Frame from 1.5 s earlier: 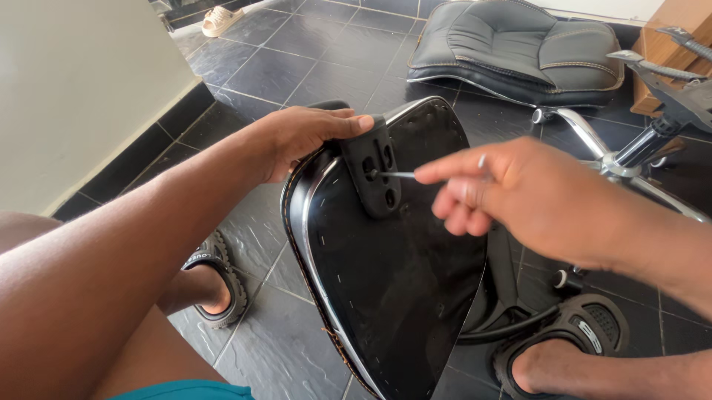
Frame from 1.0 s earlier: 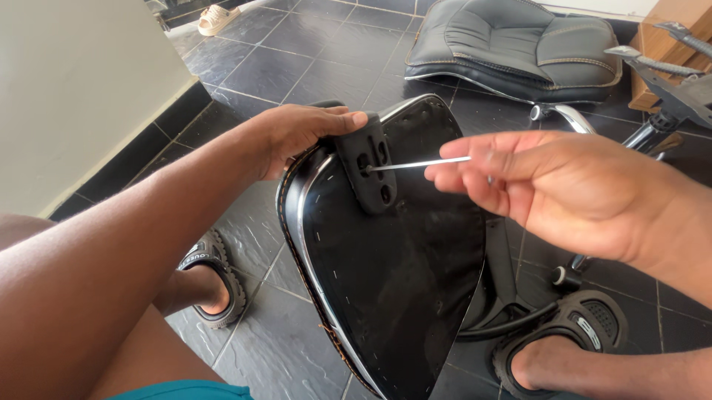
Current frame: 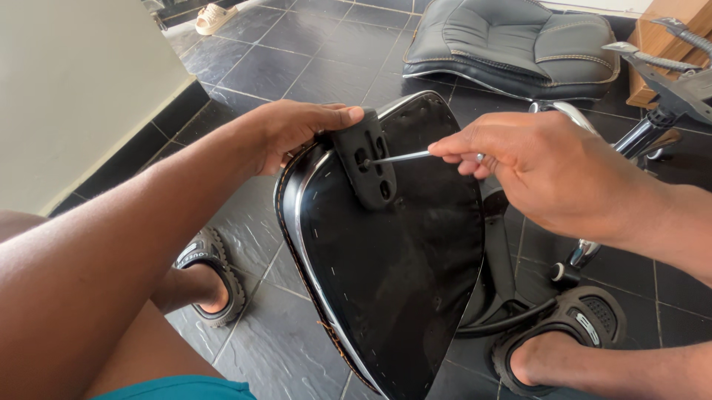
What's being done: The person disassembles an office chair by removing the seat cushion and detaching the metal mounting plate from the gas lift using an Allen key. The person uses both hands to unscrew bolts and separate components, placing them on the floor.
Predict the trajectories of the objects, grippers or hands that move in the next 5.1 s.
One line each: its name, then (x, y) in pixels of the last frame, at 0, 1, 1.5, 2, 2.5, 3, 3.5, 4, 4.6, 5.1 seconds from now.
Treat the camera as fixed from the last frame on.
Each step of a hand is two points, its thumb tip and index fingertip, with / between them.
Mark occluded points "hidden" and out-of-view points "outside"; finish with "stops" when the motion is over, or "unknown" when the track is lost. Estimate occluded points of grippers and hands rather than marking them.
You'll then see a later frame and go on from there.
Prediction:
silver Allen key: (423, 154) (426, 138) (428, 150) (425, 142) (431, 143) (425, 147) (420, 150) (426, 150) (428, 159) (417, 163)
right hand: (484, 155)/(433, 147) (482, 137)/(469, 125) (473, 139)/(460, 98) (477, 119)/(453, 145) (490, 137)/(468, 126) (471, 143)/(459, 117) (476, 145)/(458, 130) (485, 129)/(478, 100) (482, 166)/(462, 155) (478, 176)/(442, 171)

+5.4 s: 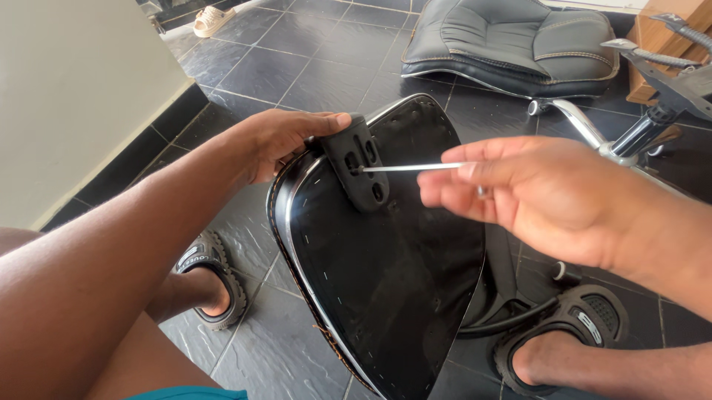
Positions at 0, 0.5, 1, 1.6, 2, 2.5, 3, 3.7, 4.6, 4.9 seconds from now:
silver Allen key: (425, 167) (417, 181) (424, 163) (460, 221) (376, 171) (388, 165) (383, 172) (386, 171) (411, 195) (385, 174)
right hand: (469, 164)/(443, 165) (456, 185)/(445, 181) (469, 148)/(449, 157) (386, 148)/(392, 167) (358, 174)/(369, 174) (354, 190)/(375, 178) (351, 181)/(370, 177) (355, 179)/(379, 182) (364, 186)/(372, 180) (359, 189)/(371, 176)

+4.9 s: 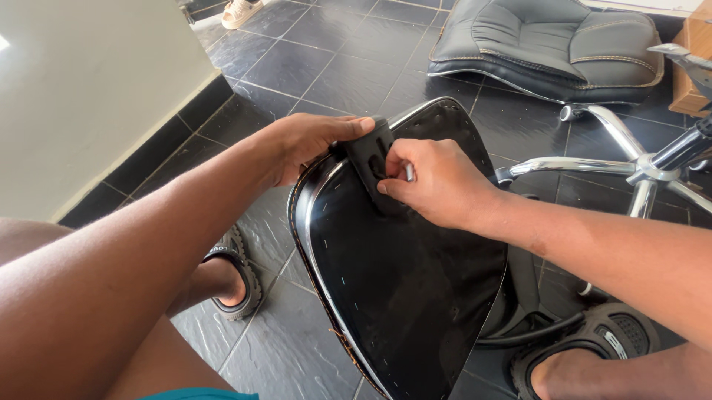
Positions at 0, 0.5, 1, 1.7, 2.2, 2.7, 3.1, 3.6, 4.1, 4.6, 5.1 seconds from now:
silver Allen key: (409, 172) (456, 231) (440, 229) (454, 230) (455, 231) (465, 221) (481, 214) (520, 232) (506, 236) (530, 253) (549, 266)
black armrest with slotted bracket: (369, 153) (372, 154) (355, 142) (293, 181) (312, 203) (297, 179) (324, 177) (405, 162) (448, 144) (518, 147) (513, 172)
black leather seat cushion: (399, 251) (396, 249) (397, 252) (381, 268) stops
black bolt: hidden (416, 154) (403, 148) (403, 165) (407, 171) (409, 177) (428, 166) (481, 172) (514, 182) (542, 190) (560, 205)
left hand: (373, 118)/(382, 129) (357, 109)/(355, 141) (341, 117)/(343, 141) (280, 166)/(280, 172) (313, 197)/(312, 171) (306, 193)/(301, 161) (319, 161)/(315, 135) (407, 109)/(406, 127) (445, 140)/(449, 152) (506, 182)/(511, 178) (499, 227)/(491, 199)
right hand: (382, 186)/(395, 173) (419, 160)/(420, 167) (413, 155)/(407, 163) (412, 168)/(411, 179) (413, 173)/(412, 183) (421, 179)/(425, 173) (441, 166)/(432, 162) (494, 167)/(483, 169) (514, 177)/(506, 178) (551, 194)/(539, 195) (565, 212)/(554, 215)

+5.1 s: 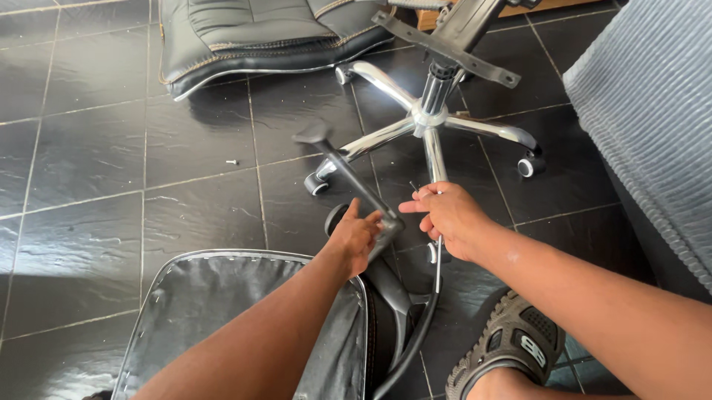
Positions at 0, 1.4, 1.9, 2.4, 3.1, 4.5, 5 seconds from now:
silver Allen key: (439, 250) hidden hidden outside outside hidden hidden
black armrest with slotted bracket: (356, 187) (264, 240) stops
black bolt: (414, 187) outside hidden hidden hidden hidden hidden

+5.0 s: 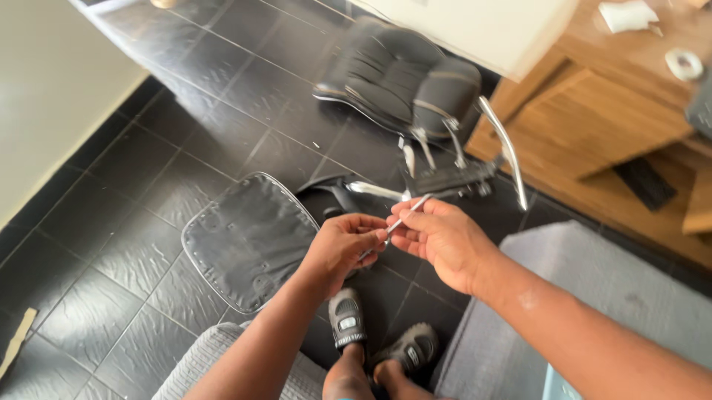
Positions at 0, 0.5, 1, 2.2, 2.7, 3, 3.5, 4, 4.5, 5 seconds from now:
silver Allen key: (398, 222) (264, 191) (210, 162) (169, 134) (120, 121) (118, 123) (133, 119) (157, 116) (173, 141) (271, 235)
left hand: (385, 233)/(387, 229) (252, 211)/(263, 210) (198, 187)/(207, 185) (167, 160)/(178, 173) (122, 156)/(132, 157) (109, 148)/(121, 152) (117, 134)/(133, 140) (140, 128)/(149, 129) (151, 136)/(167, 150) (205, 236)/(207, 252)
right hand: (406, 212)/(397, 211) (260, 186)/(261, 192) (206, 157)/(206, 165) (162, 130)/(167, 140) (108, 83)/(116, 117) (115, 91)/(120, 108) (139, 96)/(141, 96) (156, 81)/(157, 94) (188, 120)/(189, 124) (271, 209)/(276, 213)

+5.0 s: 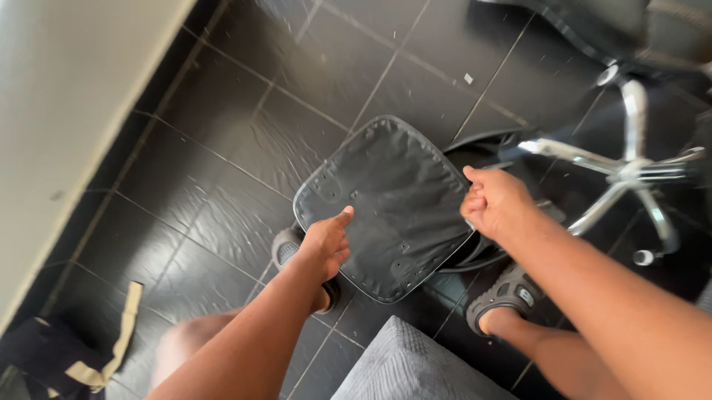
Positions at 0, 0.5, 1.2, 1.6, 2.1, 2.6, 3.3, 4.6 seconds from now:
silver Allen key: (471, 223) (456, 218) (453, 227) (422, 260) (486, 220) (469, 148) outside outside
black leather seat cushion: (384, 208) (377, 185) (379, 177) (392, 201) (458, 202) (383, 164) outside outside
left hand: (348, 210)/(340, 223) (346, 202)/(324, 228) (335, 207)/(326, 224) (362, 204)/(375, 223) (420, 192)/(432, 195) (277, 203)/(311, 227) (190, 38)/(255, 67) outside
right hand: (469, 169)/(479, 180) (443, 189)/(458, 179) (421, 203)/(430, 182) (389, 215)/(386, 208) (469, 185)/(506, 162) (462, 115)/(477, 108) outside outside

